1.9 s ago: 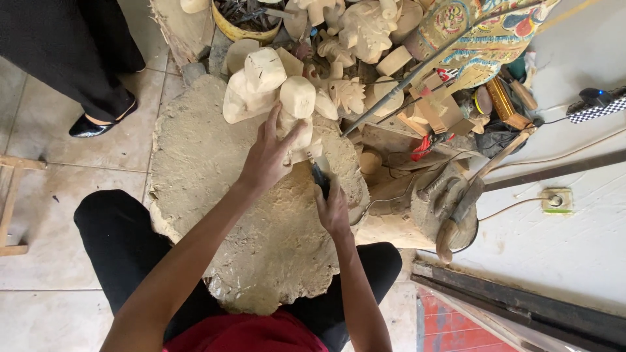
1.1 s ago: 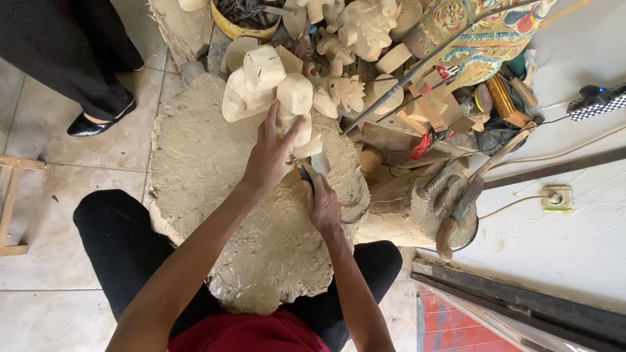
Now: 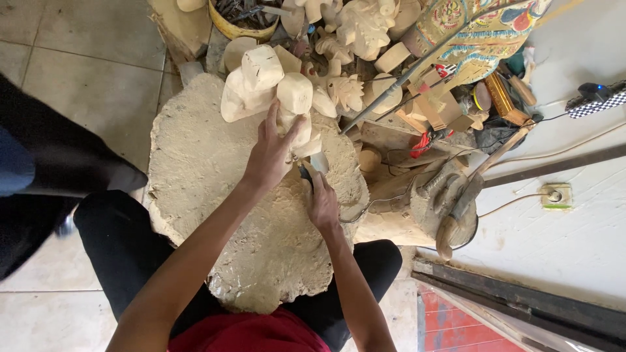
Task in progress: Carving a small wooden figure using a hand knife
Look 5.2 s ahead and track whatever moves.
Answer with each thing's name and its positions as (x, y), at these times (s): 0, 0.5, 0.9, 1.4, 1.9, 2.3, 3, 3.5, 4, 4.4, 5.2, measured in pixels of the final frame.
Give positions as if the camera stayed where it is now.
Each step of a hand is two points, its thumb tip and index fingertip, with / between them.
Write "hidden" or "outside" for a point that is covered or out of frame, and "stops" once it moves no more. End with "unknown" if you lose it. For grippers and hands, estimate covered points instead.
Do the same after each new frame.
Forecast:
black-handled carving knife: (309, 170) (313, 167) (316, 165) (311, 168) (310, 169) (317, 165) (325, 167) (325, 165) (321, 166) (317, 169) (321, 164)
left hand: (283, 154)/(303, 114) (283, 157)/(303, 116) (285, 157)/(302, 117) (280, 151)/(299, 113) (283, 158)/(299, 115) (295, 159)/(302, 118) stops
right hand: (304, 179)/(302, 163) (310, 173)/(312, 158) (315, 172)/(316, 155) (307, 176)/(307, 162) (304, 178)/(304, 163) (314, 170)/(316, 160) (322, 167)/(324, 160) (322, 166)/(324, 161) (318, 170)/(320, 162) (313, 172)/(314, 162) (317, 168)/(320, 160)

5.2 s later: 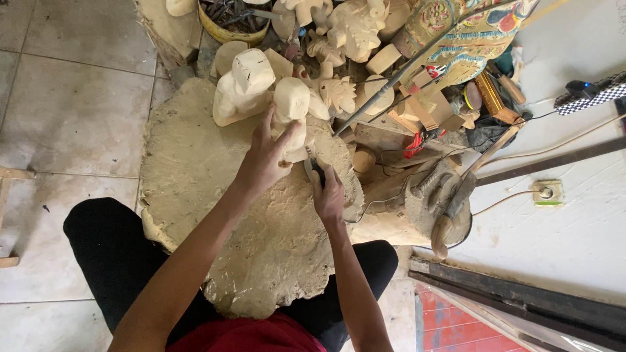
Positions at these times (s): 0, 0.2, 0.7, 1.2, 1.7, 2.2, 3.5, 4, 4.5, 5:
left hand: (288, 162)/(296, 123) (288, 164)/(296, 124) (287, 162)/(295, 121) (288, 161)/(298, 120) (288, 162)/(297, 122) (283, 158)/(298, 122) (274, 156)/(300, 120) (282, 161)/(299, 123) stops
right hand: (312, 171)/(314, 164) (316, 169)/(318, 161) (310, 172)/(314, 163) (306, 175)/(307, 166) (307, 176)/(308, 167) (303, 179)/(303, 170) (305, 176)/(302, 167) (301, 175)/(300, 172) (301, 177)/(299, 169) (315, 165)/(316, 159)

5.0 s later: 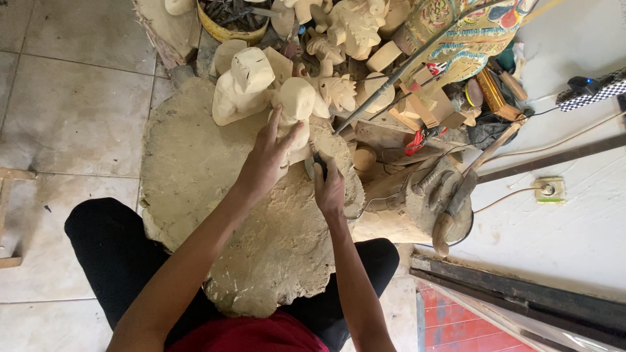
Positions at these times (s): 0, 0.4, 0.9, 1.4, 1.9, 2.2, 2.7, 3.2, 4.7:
small pale wooden figure: (296, 119) (298, 120) (297, 120) (298, 120) (300, 121) (302, 124) (304, 125) (304, 126) (305, 130)
left hand: (280, 161)/(297, 122) (282, 161)/(299, 122) (282, 161)/(299, 123) (280, 159)/(302, 121) (299, 162)/(297, 114) (303, 156)/(289, 105) (299, 160)/(295, 104) (299, 159)/(296, 105) (294, 163)/(291, 114)

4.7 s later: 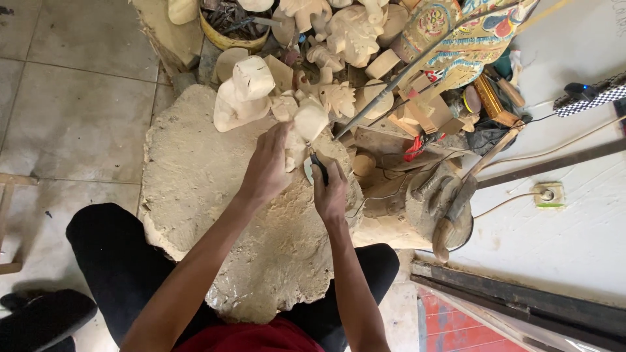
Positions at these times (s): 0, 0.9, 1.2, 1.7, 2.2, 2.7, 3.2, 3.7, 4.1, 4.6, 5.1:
left hand: (293, 167)/(290, 119) (292, 165)/(298, 126) stops
right hand: (314, 163)/(314, 160) (318, 162)/(320, 156) (315, 160)/(319, 155) (314, 165)/(316, 160) (311, 167)/(311, 158) (313, 167)/(315, 158) (314, 167)/(316, 158) (311, 170)/(311, 162) (309, 173)/(308, 166) (307, 173)/(306, 169) (311, 177)/(310, 182)

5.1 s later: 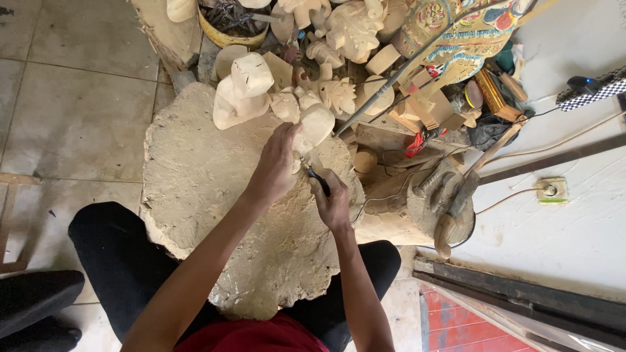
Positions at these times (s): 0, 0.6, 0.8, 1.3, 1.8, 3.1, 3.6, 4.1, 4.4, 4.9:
small pale wooden figure: (309, 136) (309, 137) (309, 136) (301, 141) (295, 150) (286, 143) stops
left hand: (296, 164)/(298, 124) (295, 165)/(299, 124) (293, 161)/(296, 123) (299, 178)/(289, 132) (307, 158)/(288, 116) (300, 141)/(279, 116) (304, 141)/(282, 118) (301, 138)/(278, 115) stops
right hand: (310, 176)/(308, 181) (311, 170)/(311, 165) (307, 170)/(307, 164) (309, 175)/(309, 170) (314, 175)/(313, 168) (310, 172)/(312, 165) (303, 171)/(302, 164) stops

